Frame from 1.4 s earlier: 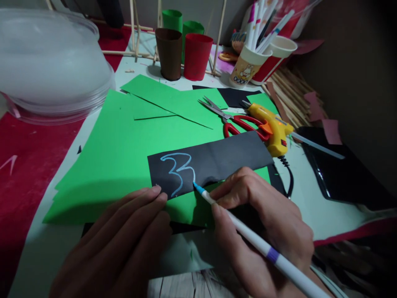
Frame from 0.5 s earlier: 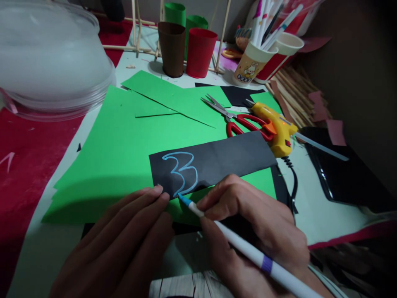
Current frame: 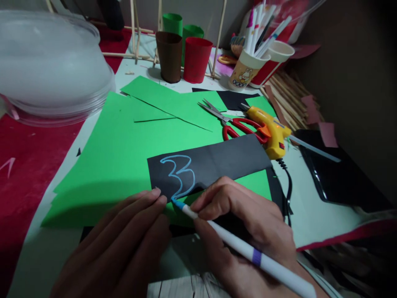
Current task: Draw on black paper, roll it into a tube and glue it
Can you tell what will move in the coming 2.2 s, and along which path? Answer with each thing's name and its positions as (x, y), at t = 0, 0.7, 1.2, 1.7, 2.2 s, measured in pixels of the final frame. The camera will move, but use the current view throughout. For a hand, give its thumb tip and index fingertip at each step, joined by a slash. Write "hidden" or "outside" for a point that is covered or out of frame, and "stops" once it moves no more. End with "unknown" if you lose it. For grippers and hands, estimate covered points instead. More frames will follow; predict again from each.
white marker with blue tip: (242, 248) (285, 197) (226, 188) (210, 189) (205, 187)
left hand: (148, 241)/(179, 214) (157, 255)/(174, 226) (151, 250)/(172, 226) (156, 244)/(174, 229) (160, 246)/(174, 228)
right hand: (197, 219)/(204, 230) (221, 167)/(228, 175) (187, 179)/(191, 179) (179, 184)/(179, 181) (178, 183)/(177, 180)

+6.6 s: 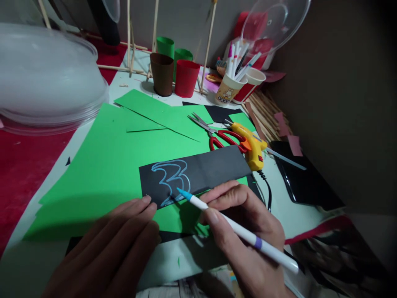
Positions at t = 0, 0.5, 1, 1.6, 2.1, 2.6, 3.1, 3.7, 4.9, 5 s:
white marker with blue tip: (239, 229) (239, 226) (220, 241) (293, 206) (223, 179) (222, 184) (222, 185) (224, 180) (217, 185) (216, 186)
black paper strip with blue drawings: hidden (178, 176) (168, 186) (165, 190) stops
right hand: (207, 206)/(209, 220) (228, 216)/(206, 203) (211, 235)/(188, 214) (278, 177)/(227, 180) (193, 173)/(199, 178) (193, 178)/(202, 188) (192, 179)/(201, 188) (195, 174)/(205, 185) (189, 179)/(197, 188) (188, 180)/(196, 189)

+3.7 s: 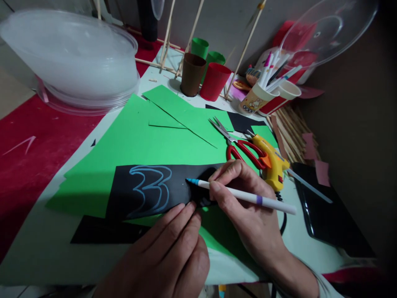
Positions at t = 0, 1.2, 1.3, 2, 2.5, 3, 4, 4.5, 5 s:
white marker with blue tip: (242, 195) (234, 198) (232, 199) (243, 213) (267, 209) (245, 201) (253, 214) (245, 210) (236, 205)
left hand: (212, 257)/(211, 240) (195, 245)/(202, 239) (196, 245)/(203, 238) (186, 255)/(201, 241) (187, 254)/(201, 246) (187, 254)/(201, 247) (186, 251)/(200, 243) (188, 246)/(199, 237) (192, 244)/(198, 238)
right hand: (211, 181)/(219, 195) (203, 185)/(211, 196) (202, 186)/(209, 197) (210, 199)/(221, 211) (228, 190)/(243, 203) (217, 183)/(227, 196) (218, 191)/(231, 208) (210, 191)/(224, 205) (202, 190)/(212, 198)

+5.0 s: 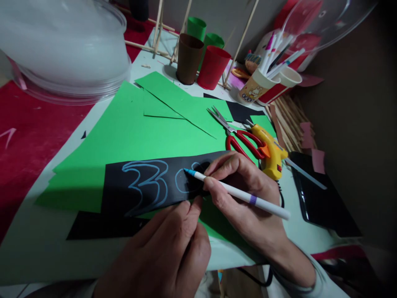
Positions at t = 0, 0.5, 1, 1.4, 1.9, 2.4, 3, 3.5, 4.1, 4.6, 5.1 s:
white marker with blue tip: (238, 194) (269, 174) (245, 189) (244, 190) (260, 185) (256, 185) (251, 193) (263, 193) (310, 182) (258, 246) (306, 272)
left hand: (194, 234)/(200, 227) (191, 240)/(201, 231) (193, 236)/(201, 228) (192, 234)/(201, 226) (193, 234)/(201, 232) (185, 237)/(198, 231) (186, 240)/(197, 232) (180, 244)/(201, 232) (189, 248)/(198, 229) (178, 258)/(201, 237) (206, 243)/(220, 226)
right hand: (203, 181)/(213, 188) (245, 155)/(253, 175) (209, 176)/(222, 189) (205, 176)/(219, 188) (224, 165)/(236, 184) (222, 165)/(234, 184) (213, 177)/(230, 194) (225, 171)/(239, 192) (272, 153)/(287, 176) (234, 226)/(217, 216) (272, 249)/(255, 225)

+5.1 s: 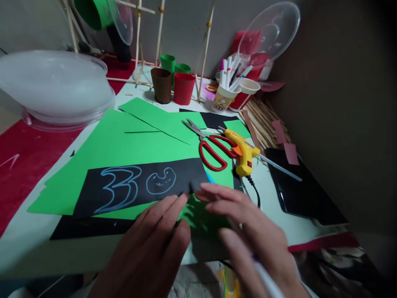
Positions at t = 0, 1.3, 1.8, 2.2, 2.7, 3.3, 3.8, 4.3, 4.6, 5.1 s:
white marker with blue tip: (243, 242) (225, 187) (224, 189) (230, 193) (234, 198) (226, 189) (220, 184) (232, 191) (232, 195) (239, 203)
left hand: (176, 236)/(192, 221) (181, 227)/(189, 224) (179, 229)/(190, 223) (175, 231)/(190, 225) (179, 231)/(193, 221) (181, 226)/(192, 220) (178, 230)/(190, 224) (176, 232)/(194, 220) (177, 230)/(197, 213) (182, 228)/(198, 210)
right hand: (222, 229)/(205, 208) (202, 180)/(207, 183) (202, 182)/(208, 184) (207, 185)/(215, 189) (209, 190)/(219, 194) (204, 182)/(209, 183) (201, 180)/(207, 181) (209, 184)/(216, 188) (210, 187)/(218, 191) (212, 193)/(222, 200)

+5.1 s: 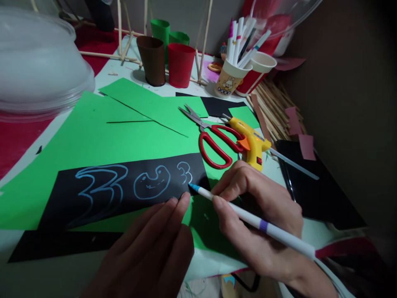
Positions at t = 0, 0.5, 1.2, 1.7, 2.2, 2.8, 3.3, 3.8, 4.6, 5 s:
white marker with blue tip: (250, 219) (250, 200) (226, 202) (227, 187) (242, 205) (258, 227) (236, 212) (293, 188) (338, 188) (371, 220)
black paper strip with blue drawings: (127, 186) (127, 187) (126, 187) (126, 186) (128, 187) (128, 187) (128, 187) (128, 188) (140, 191) (140, 191)
small white marker cap: hidden hidden hidden hidden hidden hidden hidden hidden (172, 252) (204, 226)
left hand: (175, 246)/(195, 220) (171, 247)/(191, 231) (171, 242)/(188, 233) (162, 242)/(187, 232) (167, 249)/(192, 228) (171, 246)/(195, 220) (167, 246)/(194, 222) (169, 254)/(187, 242) (173, 253)/(188, 237) (200, 223)/(207, 221)
right hand: (214, 201)/(227, 214) (217, 183)/(225, 188) (198, 194)/(206, 196) (205, 180)/(210, 180) (213, 190)/(225, 199) (220, 211)/(233, 221) (203, 203)/(213, 207) (281, 149)/(288, 192) (335, 174)/(320, 184) (355, 203)/(352, 221)

